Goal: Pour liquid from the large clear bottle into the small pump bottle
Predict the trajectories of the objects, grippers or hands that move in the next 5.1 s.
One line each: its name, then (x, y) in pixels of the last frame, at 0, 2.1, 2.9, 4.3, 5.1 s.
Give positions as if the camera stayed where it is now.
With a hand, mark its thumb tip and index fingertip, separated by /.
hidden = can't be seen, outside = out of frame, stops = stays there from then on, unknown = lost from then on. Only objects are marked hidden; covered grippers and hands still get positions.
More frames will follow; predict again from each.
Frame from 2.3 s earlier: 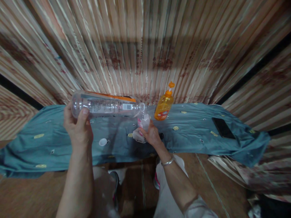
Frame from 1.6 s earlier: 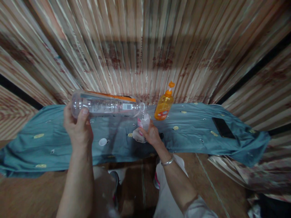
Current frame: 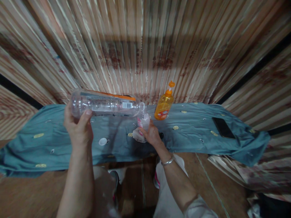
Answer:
left hand: (93, 111)/(79, 98) (95, 114)/(70, 96) (96, 113)/(74, 97) (94, 112)/(70, 96) (95, 112)/(71, 97)

